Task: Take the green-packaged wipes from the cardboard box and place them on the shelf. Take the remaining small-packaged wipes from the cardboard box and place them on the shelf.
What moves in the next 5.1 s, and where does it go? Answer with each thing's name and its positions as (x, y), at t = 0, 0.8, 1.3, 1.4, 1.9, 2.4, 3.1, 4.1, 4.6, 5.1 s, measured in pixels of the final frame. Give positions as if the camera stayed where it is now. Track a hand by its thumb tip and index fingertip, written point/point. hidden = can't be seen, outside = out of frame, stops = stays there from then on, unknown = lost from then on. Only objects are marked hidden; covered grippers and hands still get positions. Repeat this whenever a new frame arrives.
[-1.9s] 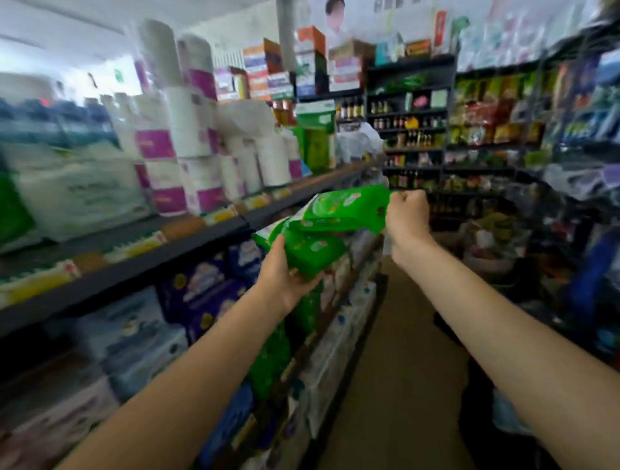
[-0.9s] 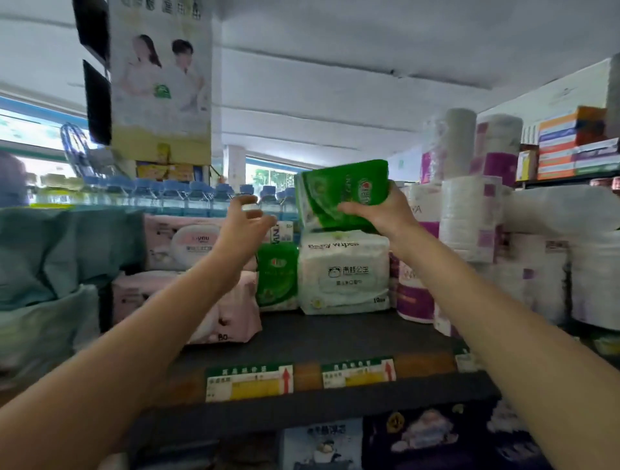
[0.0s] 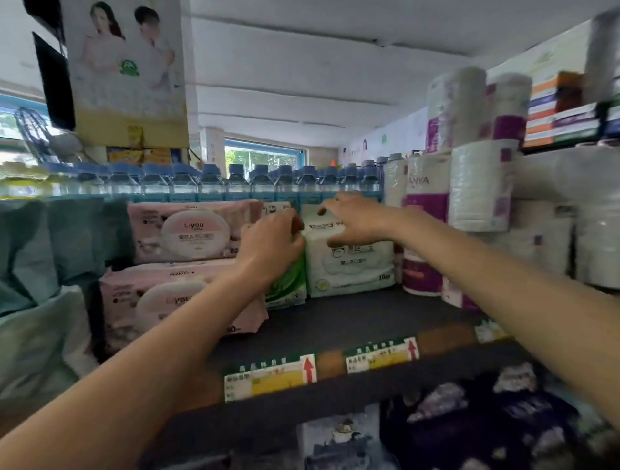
green wipes packs: (289, 281) hidden hidden hidden hidden hidden hidden (286, 257) stops
pink baby wipes pack: hidden hidden hidden hidden hidden hidden hidden (226, 135) (171, 237) (173, 236)

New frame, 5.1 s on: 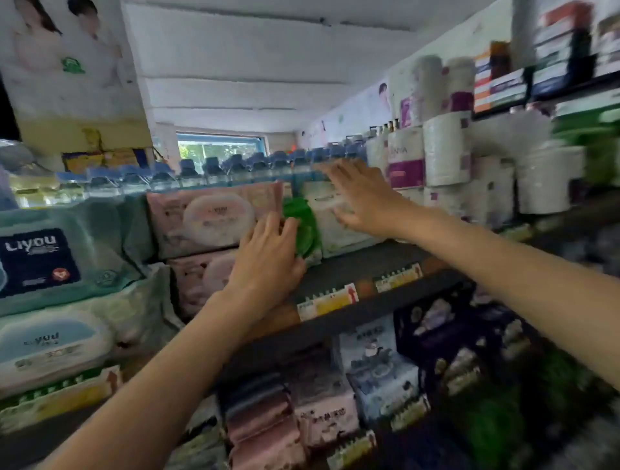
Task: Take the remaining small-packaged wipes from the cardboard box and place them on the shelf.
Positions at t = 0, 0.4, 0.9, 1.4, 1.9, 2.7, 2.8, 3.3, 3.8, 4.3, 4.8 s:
silver and navy kitchen wipes pack: hidden hidden hidden hidden hidden (498, 123) (420, 26) (137, 43) (141, 145) (150, 170) (192, 161)
left hand: (302, 252)/(296, 219) outside unknown

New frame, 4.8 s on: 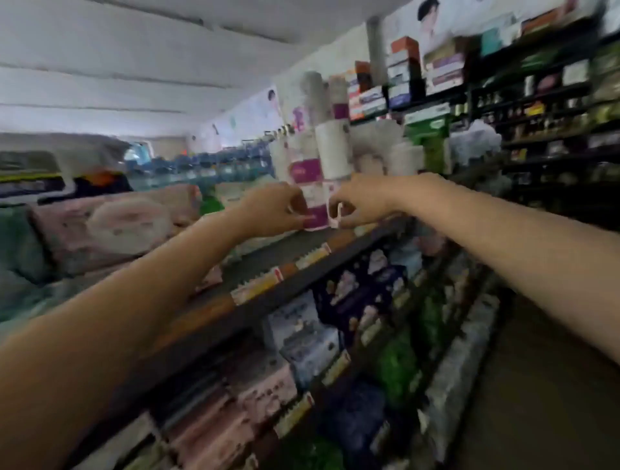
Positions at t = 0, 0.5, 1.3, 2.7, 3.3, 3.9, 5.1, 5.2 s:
small white wipes packets: outside outside outside outside outside (397, 162) (265, 229) (268, 227)
left hand: (306, 218)/(300, 209) outside unknown

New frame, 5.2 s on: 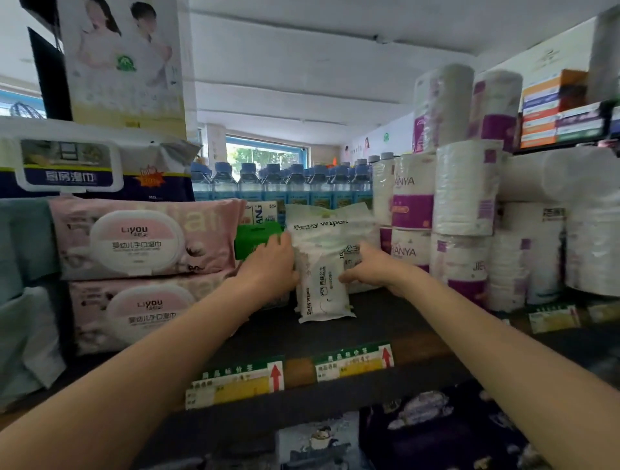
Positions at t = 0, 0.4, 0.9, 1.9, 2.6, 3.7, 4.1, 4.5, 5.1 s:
left hand: (297, 270)/(289, 241) (550, 456)/(551, 394) unknown
right hand: (336, 280)/(348, 258) (573, 457)/(556, 422) unknown

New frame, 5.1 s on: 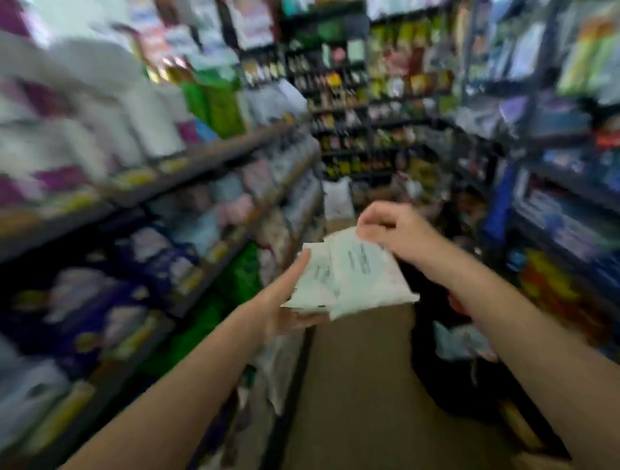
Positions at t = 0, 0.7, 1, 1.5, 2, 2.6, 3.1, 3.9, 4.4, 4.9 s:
small white wipes packets: (351, 274) outside outside outside outside stops
pink baby wipes pack: outside outside outside outside outside outside outside outside (408, 294) outside
left hand: (309, 251)/(333, 272) outside outside outside (136, 222)/(140, 216) outside outside outside/(553, 438) (392, 336)/(370, 263) outside
right hand: (357, 234)/(357, 234) outside outside outside (173, 230)/(189, 223) outside outside outside (402, 336)/(376, 234) outside

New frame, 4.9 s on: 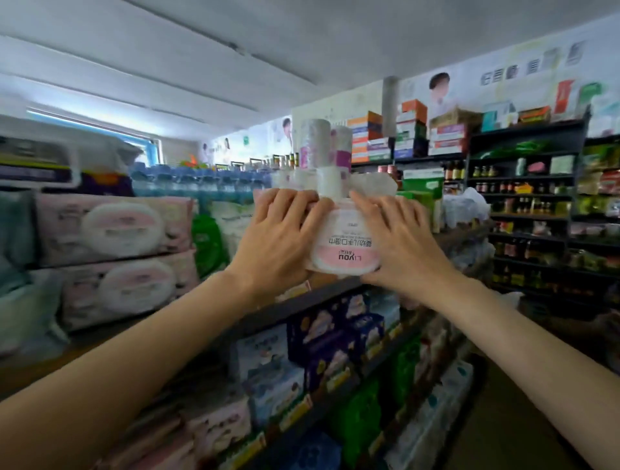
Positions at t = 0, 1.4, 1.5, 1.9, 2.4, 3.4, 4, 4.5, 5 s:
pink baby wipes pack: (344, 240) (153, 195) (139, 237) (147, 279) (156, 283) (181, 289) hidden hidden hidden
left hand: (339, 256)/(319, 203) (91, 193)/(101, 147) (93, 266)/(95, 203) (131, 299)/(135, 236) (120, 306)/(118, 243) (194, 264)/(192, 256) outside unknown
right hand: (354, 277)/(359, 194) (160, 237)/(149, 146) (161, 277)/(139, 195) (154, 313)/(114, 228) (180, 279)/(152, 221) (210, 275)/(206, 256) outside unknown

